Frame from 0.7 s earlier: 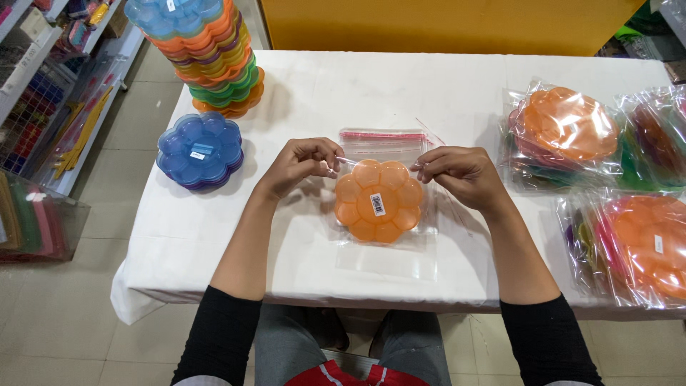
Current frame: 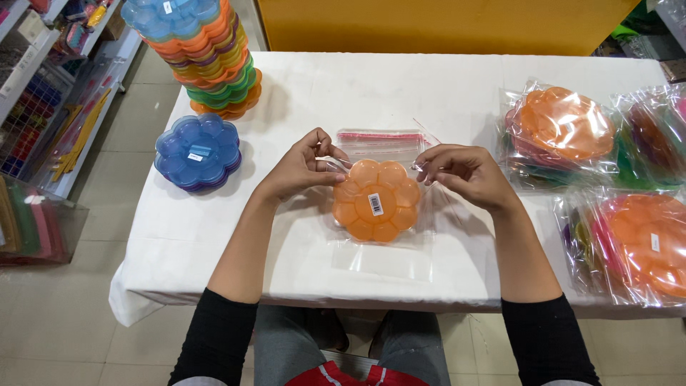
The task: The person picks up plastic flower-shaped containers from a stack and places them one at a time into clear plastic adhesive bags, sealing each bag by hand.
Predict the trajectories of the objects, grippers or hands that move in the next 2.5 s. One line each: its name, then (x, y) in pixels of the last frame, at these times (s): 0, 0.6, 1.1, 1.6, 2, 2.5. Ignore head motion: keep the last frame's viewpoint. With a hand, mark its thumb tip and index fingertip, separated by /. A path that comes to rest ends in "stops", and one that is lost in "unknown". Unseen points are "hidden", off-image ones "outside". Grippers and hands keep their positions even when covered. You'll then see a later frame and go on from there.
orange flower-shaped container in clear plastic bag: (376, 200) (382, 193) (384, 188) (383, 180) (413, 140) (569, 117)
left hand: (344, 179)/(322, 153) (346, 181)/(350, 161) (346, 187)/(348, 174) (350, 210)/(355, 204) (332, 160)/(336, 136) (352, 176)/(352, 160)
right hand: (434, 176)/(431, 176) (422, 170)/(422, 150) (428, 166)/(416, 170) (422, 179)/(421, 147) (459, 156)/(467, 126) (614, 136)/(627, 117)

